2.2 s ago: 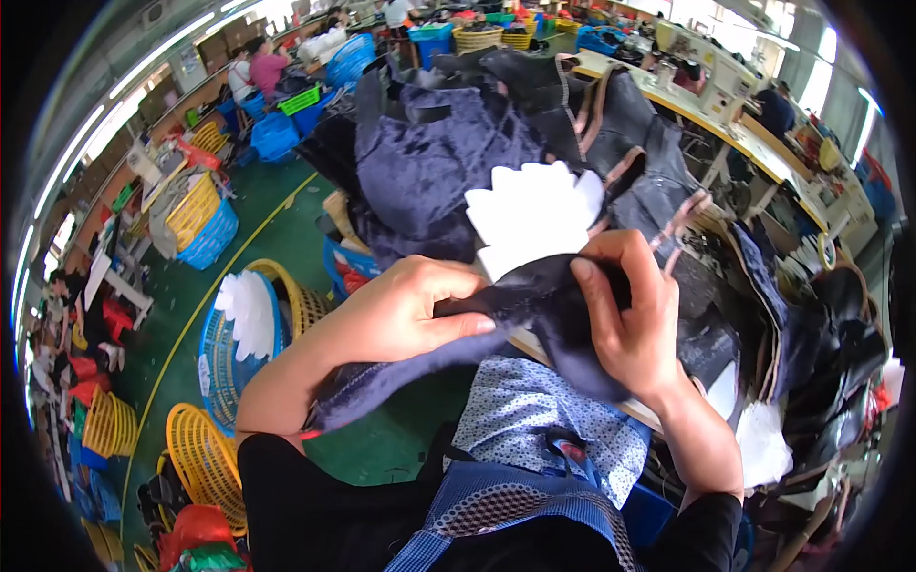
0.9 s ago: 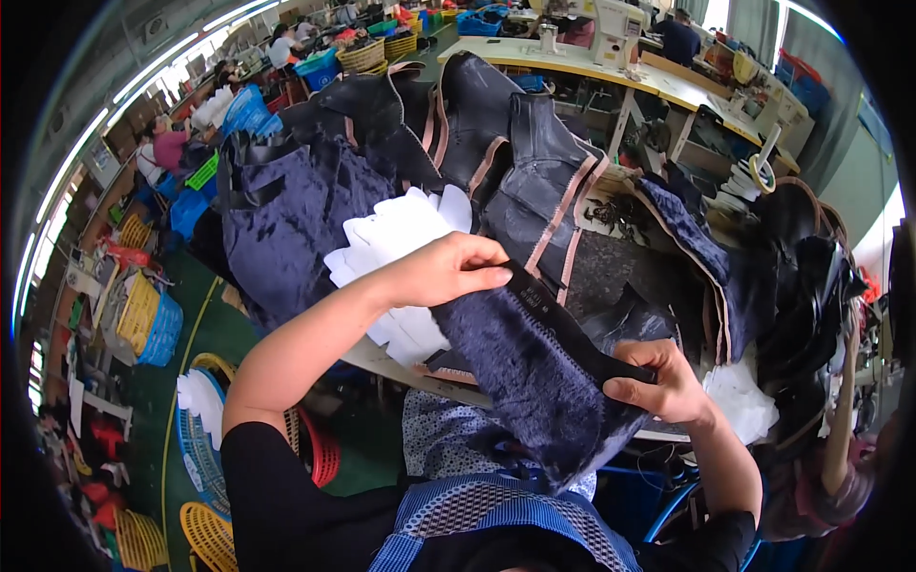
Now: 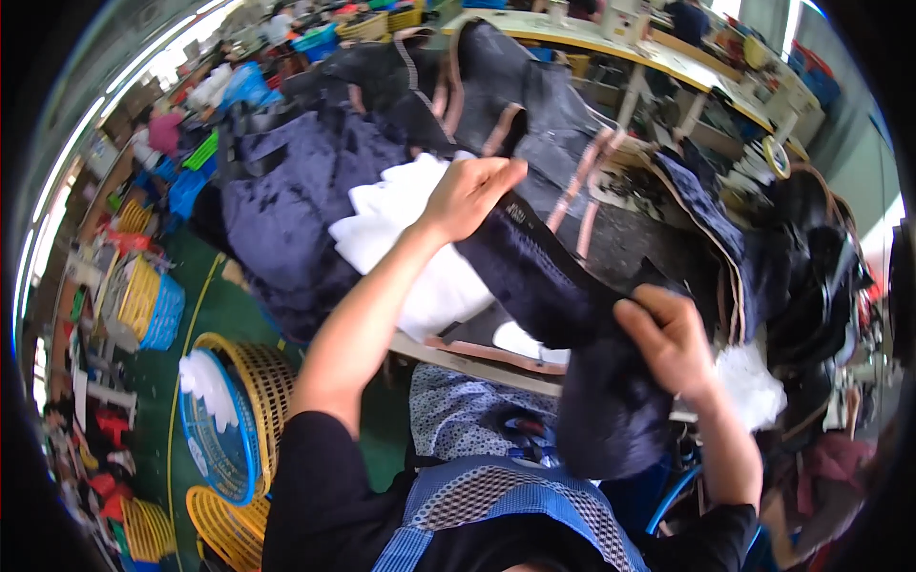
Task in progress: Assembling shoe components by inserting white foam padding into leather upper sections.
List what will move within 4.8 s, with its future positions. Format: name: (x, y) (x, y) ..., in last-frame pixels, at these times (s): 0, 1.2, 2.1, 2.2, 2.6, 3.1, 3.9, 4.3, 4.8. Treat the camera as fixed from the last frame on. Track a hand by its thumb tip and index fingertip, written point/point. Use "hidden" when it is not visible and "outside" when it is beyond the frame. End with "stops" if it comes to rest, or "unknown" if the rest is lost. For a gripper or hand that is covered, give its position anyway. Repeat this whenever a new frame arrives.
navy plush boot lining: (580, 317) (591, 349) (572, 347) (570, 345) (562, 348) (577, 361) (583, 359) (601, 357) (604, 361)
black leather upper with tan trim: (487, 340) (487, 340) (487, 340) (487, 340) (596, 249) (611, 256) (560, 362) (574, 355) (595, 363)
left hand: (519, 168)/(496, 192) (523, 306)/(498, 312) (520, 312)/(500, 316) (519, 312)/(500, 315) (517, 325)/(502, 327) (529, 344)/(538, 308) (541, 345)/(548, 329) (559, 348)/(584, 326) (601, 311)/(605, 287)
right hand: (619, 306)/(638, 329) (584, 322)/(595, 320) (580, 316)/(588, 303) (552, 313)/(559, 298) (557, 332)/(558, 314) (596, 336)/(604, 308) (593, 331)/(610, 318) (623, 313)/(631, 304) (629, 316)/(648, 301)

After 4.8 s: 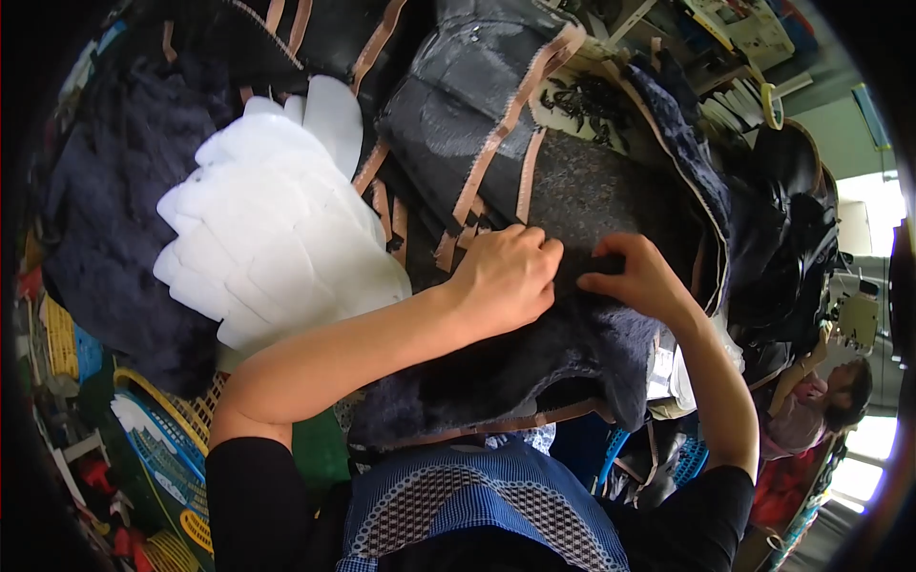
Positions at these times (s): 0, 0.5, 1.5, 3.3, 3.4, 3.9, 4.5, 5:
navy plush boot lining: (551, 350) (558, 389) (579, 407) (708, 156) (703, 150) (564, 325) (546, 322) (548, 327)
black leather upper with tan trim: (551, 405) (625, 294) hidden (650, 247) (646, 247) (549, 369) (514, 370) (529, 378)
left hand: (545, 288)/(548, 250) (595, 335)/(616, 300) (630, 355)/(641, 333) (664, 243)/(664, 221) (668, 242)/(668, 220) (475, 336)/(505, 299) (470, 360)/(509, 335) (478, 365)/(514, 343)
right hand: (582, 289)/(603, 261) (639, 329)/(655, 320) (660, 340)/(658, 324) (672, 304)/(679, 313) (662, 308)/(673, 318) (471, 371)/(481, 357) (650, 305)/(665, 291) (652, 289)/(659, 286)

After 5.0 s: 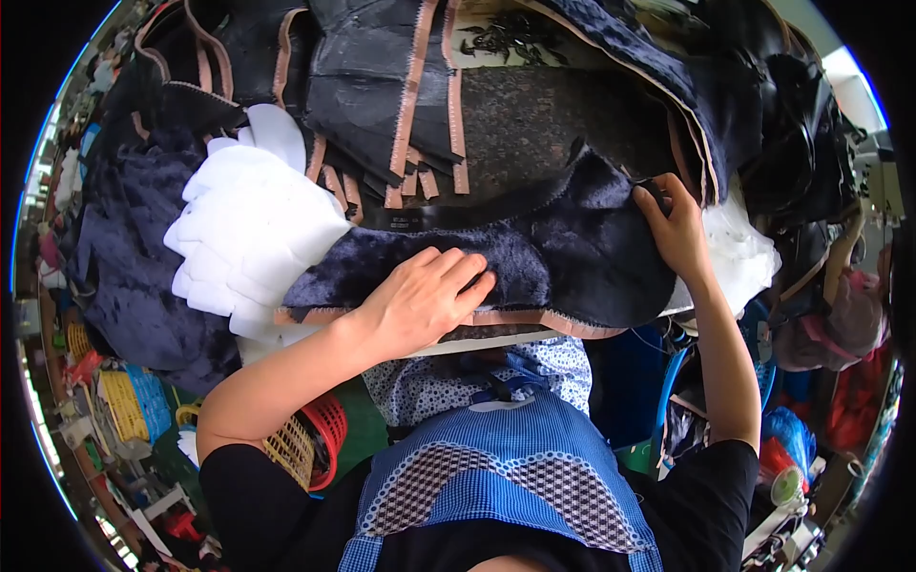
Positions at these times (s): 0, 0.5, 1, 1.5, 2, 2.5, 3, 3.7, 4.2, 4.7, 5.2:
navy plush boot lining: (530, 255) (528, 252) (536, 241) (530, 254) (529, 248) (541, 242) (538, 240) (543, 236) (551, 248) (576, 278) (567, 260)
black leather upper with tan trim: (530, 315) (523, 317) (540, 307) (529, 310) (523, 303) (550, 325) (556, 326) (557, 322) (525, 319) (651, 240) (544, 334)
left hand: (463, 307)/(491, 275) (477, 312)/(507, 283) (508, 300)/(538, 246) (548, 177)/(510, 178) (540, 170)/(521, 165) (544, 347)/(576, 269) (540, 343)/(577, 274) (523, 315)/(530, 297) (537, 155)/(542, 168) (552, 191)/(560, 205) (600, 193)/(629, 133)
right hand: (636, 190)/(648, 188) (645, 205)/(645, 222) (643, 178)/(641, 183) (639, 218)/(635, 228) (638, 222)/(648, 221) (637, 204)/(639, 202) (609, 203)/(621, 186) (621, 235)/(651, 193) (569, 314)/(597, 287) (645, 310)/(648, 289) (653, 293)/(656, 295)

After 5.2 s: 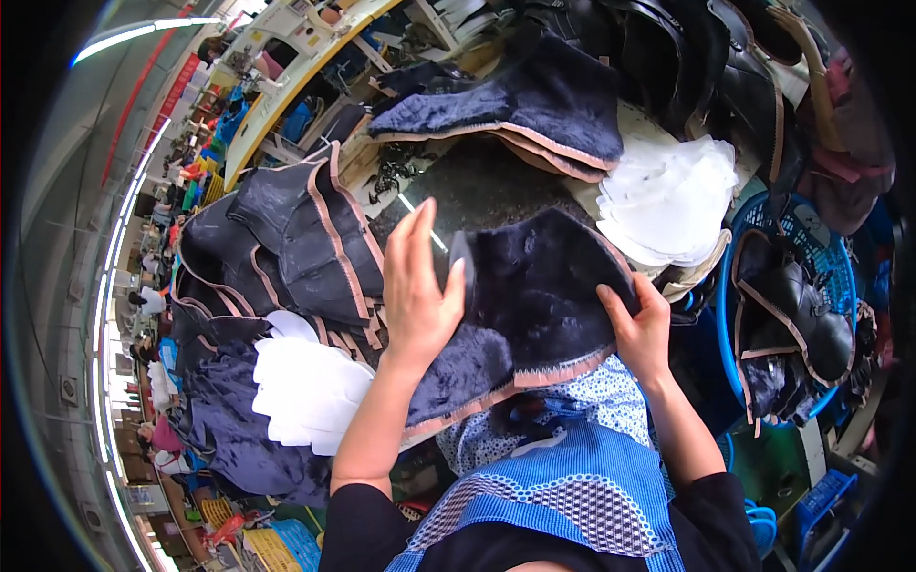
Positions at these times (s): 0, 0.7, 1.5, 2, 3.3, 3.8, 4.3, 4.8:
navy plush boot lining: (501, 315) (501, 333) (500, 333) (481, 330) (300, 284) (282, 244) (280, 257) (278, 207)
black leather upper with tan trim: (512, 382) (525, 389) (522, 395) (528, 426) (368, 311) (369, 271) (395, 263) (390, 284)
left hand: (463, 261)/(438, 209) (517, 233)/(508, 229) (474, 278)/(478, 286) (390, 262)/(399, 246) (297, 376)/(255, 345) (268, 336)/(246, 337) (274, 350)/(269, 359) (231, 293)/(210, 296)
right hand: (601, 291)/(611, 288) (560, 330)/(562, 320) (562, 269)/(587, 201) (584, 250)/(569, 256) (302, 291)/(312, 282) (321, 234)/(313, 223) (328, 213)/(323, 208) (346, 163)/(331, 169)

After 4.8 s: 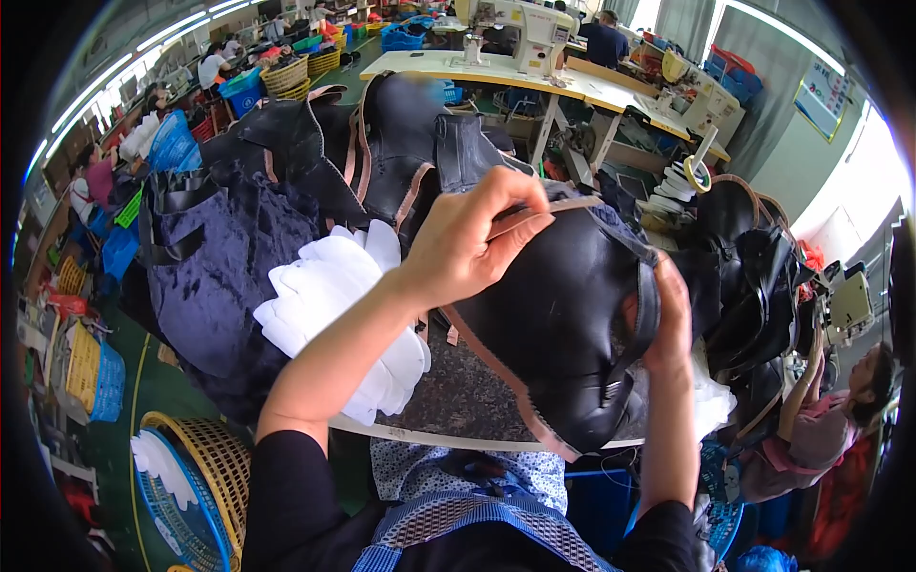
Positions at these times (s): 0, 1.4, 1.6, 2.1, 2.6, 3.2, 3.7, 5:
navy plush boot lining: (618, 226) hidden hidden (661, 221) (672, 254) stops
black leather upper with tan trim: (558, 322) (556, 241) (639, 193) (631, 200) (650, 269) stops
black leather upper with tan trim: (465, 150) (465, 150) (465, 150) (465, 150) (477, 217) (552, 361) (507, 365) (507, 365)
white half-moon foam pad: hidden hidden hidden hidden hidden (687, 403) (687, 403) (724, 397)
left hand: (549, 222)/(532, 199) (537, 149)/(553, 156) (598, 61)/(594, 66) (696, 282)/(702, 263) (492, 195)/(490, 168) (514, 412)/(538, 393) (636, 434)/(670, 397) (693, 364)/(689, 358)
right hand: (676, 267)/(649, 248) (628, 264)/(620, 275) (711, 213)/(715, 200) (634, 342)/(635, 338) (644, 362)/(638, 361) (601, 469)/(604, 462) (666, 440)/(682, 425) (762, 391)/(753, 392)

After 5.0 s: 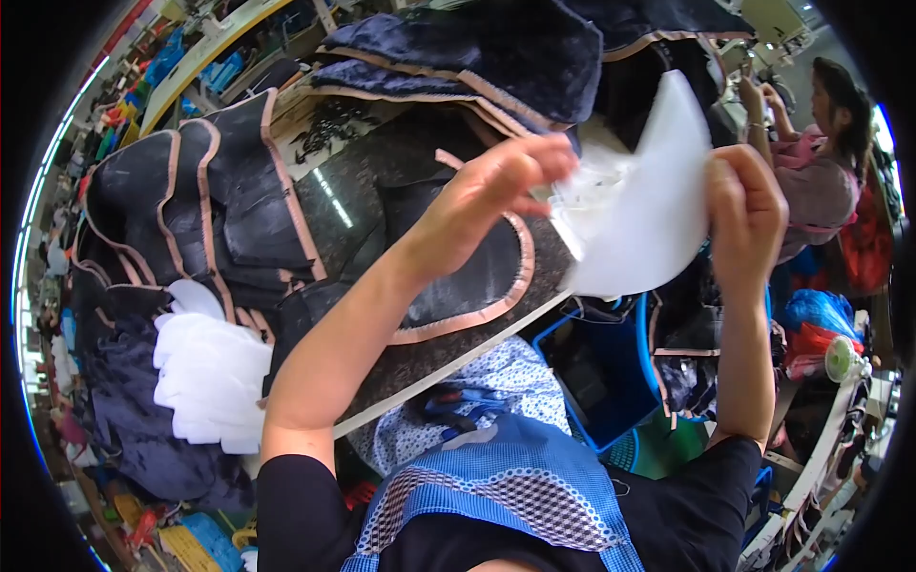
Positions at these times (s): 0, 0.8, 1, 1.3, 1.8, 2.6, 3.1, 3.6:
black leather upper with tan trim: (415, 265) (415, 265) (415, 265) (415, 265) (317, 346) (243, 464) stops
white half-moon foam pad: (655, 200) (493, 254) (493, 251) (482, 252) (468, 268) hidden hidden hidden
white curved foam pad: hidden hidden hidden hidden hidden (208, 378) (206, 381) (294, 352)
left hand: (550, 187)/(566, 162) (483, 277)/(460, 288) (484, 277)/(461, 286) (473, 307)/(463, 297) (413, 409)/(383, 362) (252, 409)/(221, 402) (249, 410)/(220, 406) (251, 422)/(220, 422)
right hand: (720, 163)/(705, 168) (521, 253)/(531, 268) (522, 255)/(533, 267) (527, 256)/(509, 222) (392, 346)/(375, 338) (202, 356)/(181, 377) (193, 365)/(185, 377) (319, 343)/(294, 358)

